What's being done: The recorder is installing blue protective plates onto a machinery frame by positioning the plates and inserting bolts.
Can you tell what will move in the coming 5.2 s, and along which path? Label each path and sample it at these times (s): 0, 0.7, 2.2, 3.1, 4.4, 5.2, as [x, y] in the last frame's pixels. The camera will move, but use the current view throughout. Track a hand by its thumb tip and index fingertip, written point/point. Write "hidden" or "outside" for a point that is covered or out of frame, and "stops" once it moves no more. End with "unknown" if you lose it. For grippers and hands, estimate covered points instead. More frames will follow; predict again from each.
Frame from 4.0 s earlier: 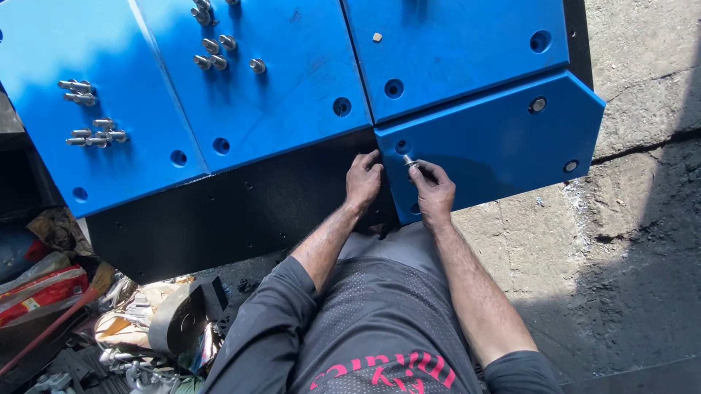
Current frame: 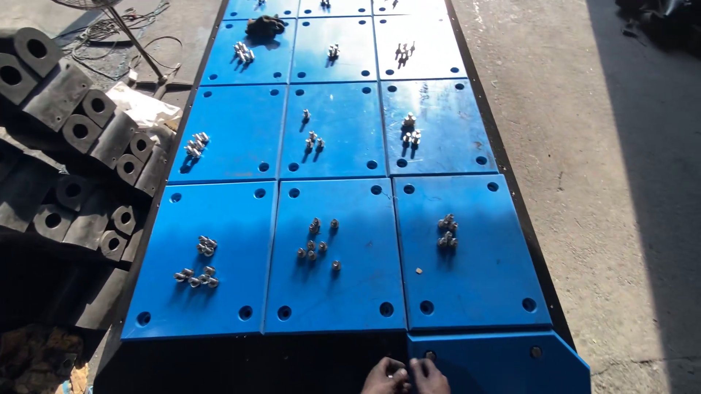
right hand: [411, 366]/[414, 366] outside outside outside outside outside

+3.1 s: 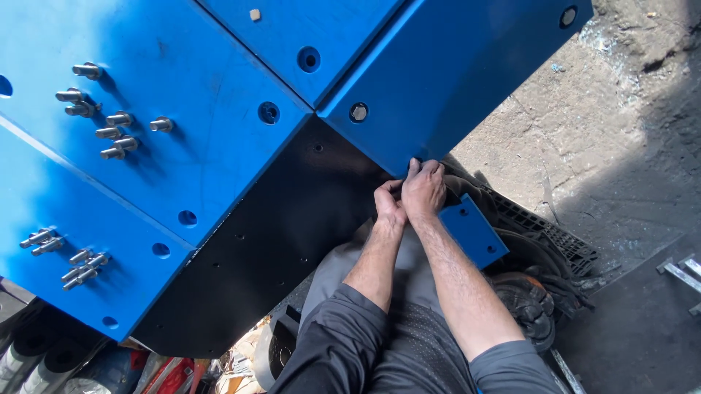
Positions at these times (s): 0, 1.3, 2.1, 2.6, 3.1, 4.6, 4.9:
left hand: [399, 183]/[403, 183] [383, 172]/[410, 174] [381, 169]/[409, 171] [369, 168]/[396, 171] [364, 168]/[392, 177] [375, 162]/[401, 179] [376, 163]/[405, 178]
right hand: [411, 161]/[421, 166] [417, 167]/[428, 175] [417, 165]/[424, 176] [404, 168]/[418, 169] [415, 153]/[424, 160] outside outside

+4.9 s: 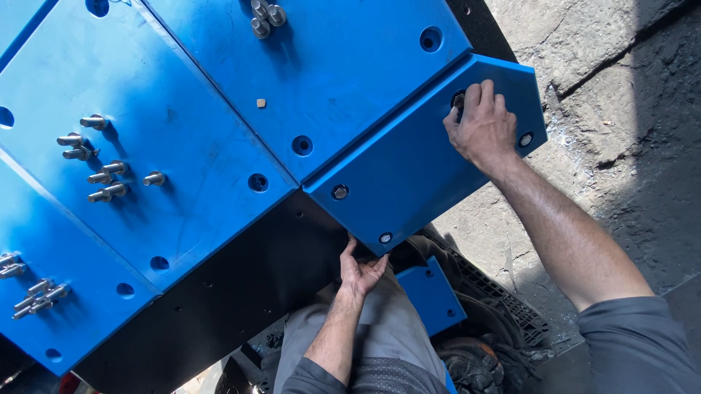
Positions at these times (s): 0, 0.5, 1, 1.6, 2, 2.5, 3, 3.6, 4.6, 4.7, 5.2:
steel hex bolt: [340, 192] [340, 192] [338, 202] [359, 144] stops
steel hex bolt: [459, 101] [461, 101] [489, 37] stops
steel hex bolt: [526, 139] [526, 139] [526, 139] [526, 139] [528, 151] [520, 150] hidden hidden [553, 84] stops
rectangular blue plate: [428, 298] [428, 298] [428, 298] [428, 298] [428, 298] [428, 298] [428, 298] [429, 279] [387, 311] [371, 320] [313, 265]
left hand: [351, 233]/[377, 248] [352, 239]/[372, 252] [355, 242]/[377, 251] [349, 243]/[371, 250] [346, 242]/[369, 249] [339, 243]/[366, 252] [344, 259]/[355, 267] [347, 265]/[352, 256] [356, 337]/[361, 322] [338, 352]/[346, 332] [272, 321]/[277, 283]
right hand: [457, 105]/[473, 102] [456, 101]/[472, 103] [345, 206]/[349, 192] [391, 179]/[401, 189] [524, 155]/[537, 147] [524, 142]/[509, 160] [429, 290]/[422, 298] [406, 317]/[427, 327] [403, 339]/[405, 324] [405, 343]/[403, 324] [437, 218]/[410, 207]

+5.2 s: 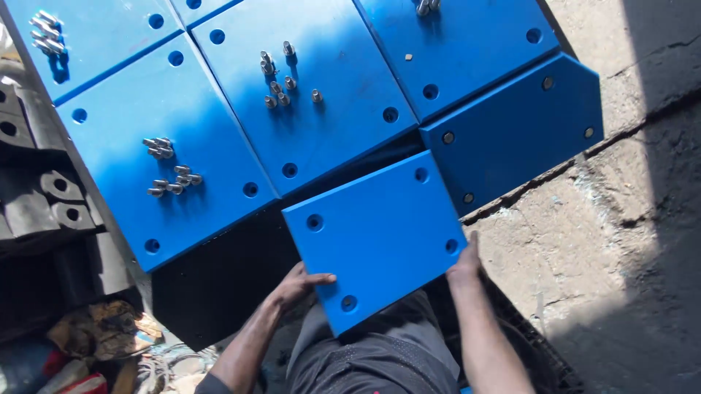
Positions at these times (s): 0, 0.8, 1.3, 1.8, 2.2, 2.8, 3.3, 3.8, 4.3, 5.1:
rectangular blue plate: [378, 239] [390, 207] [385, 196] [380, 190] [376, 192] [378, 200] [370, 207] [375, 209] [375, 195] [375, 195]
steel hex bolt: [317, 96] [317, 96] [317, 96] [317, 96] [317, 96] [317, 96] [317, 96] [317, 96] [317, 96] [332, 113]
pair of steel bolts: [276, 101] [276, 101] [276, 101] [276, 101] [276, 101] [276, 101] [276, 101] [276, 101] [276, 101] [319, 119]
left hand: [333, 282]/[332, 259] [336, 231]/[317, 231] [340, 260]/[333, 269] [344, 253]/[319, 277] [341, 253]/[323, 276] [344, 258]/[327, 278] [342, 264]/[325, 283] [343, 263]/[325, 279] [314, 149]/[296, 144] [330, 122]/[323, 118]
right hand: [476, 232]/[449, 224] [460, 208]/[445, 213] [444, 210]/[447, 213] [439, 203]/[441, 211] [436, 209]/[440, 211] [438, 210]/[443, 217] [431, 218]/[435, 221] [436, 221]/[439, 223] [385, 134]/[389, 130] [347, 128]/[350, 123]

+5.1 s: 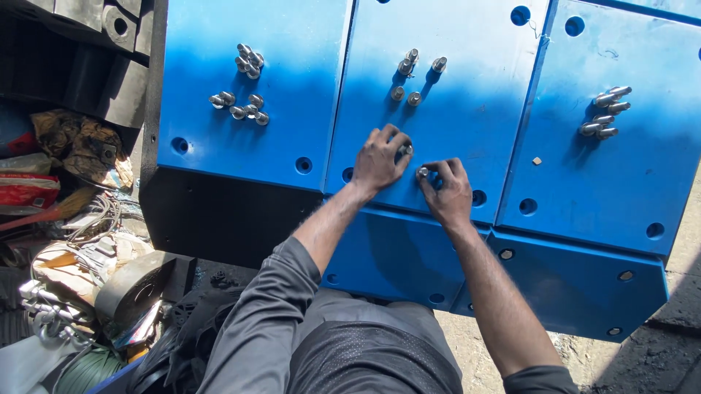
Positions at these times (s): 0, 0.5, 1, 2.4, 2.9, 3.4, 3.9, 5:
steel hex bolt: [423, 173] [444, 184] [462, 257] [454, 258] [452, 251] [446, 250] stops
steel hex bolt: [398, 94] [402, 91] [327, 205] [337, 219] stops
left hand: [409, 152]/[405, 143] [406, 100]/[403, 83] [333, 204]/[330, 199] [340, 224]/[334, 220] stops
right hand: [419, 172]/[426, 168] [434, 187]/[441, 187] [462, 250]/[462, 245] [449, 247]/[461, 242] [450, 244]/[461, 240] [447, 245]/[457, 238] [445, 244]/[457, 245] [444, 241]/[455, 238]

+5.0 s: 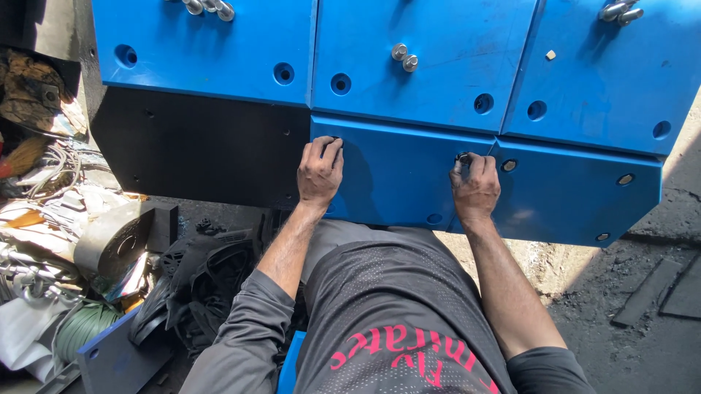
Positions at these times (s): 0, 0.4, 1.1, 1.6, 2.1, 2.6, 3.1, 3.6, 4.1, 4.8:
left hand: [341, 151]/[339, 143] [341, 149]/[336, 141] [345, 146]/[337, 144] [341, 152]/[340, 143] [345, 149]/[340, 143] [343, 154]/[343, 143] [342, 160]/[339, 148] [327, 173]/[323, 163] [323, 174]/[317, 164] [324, 171]/[317, 160]
right hand: [457, 163]/[469, 158] [459, 162]/[472, 165] [459, 166]/[469, 157] [459, 167]/[469, 159] [461, 163]/[473, 160] [462, 165]/[474, 163] [467, 161]/[475, 172] [473, 159]/[476, 177] [464, 164]/[476, 170] [470, 156]/[479, 170]

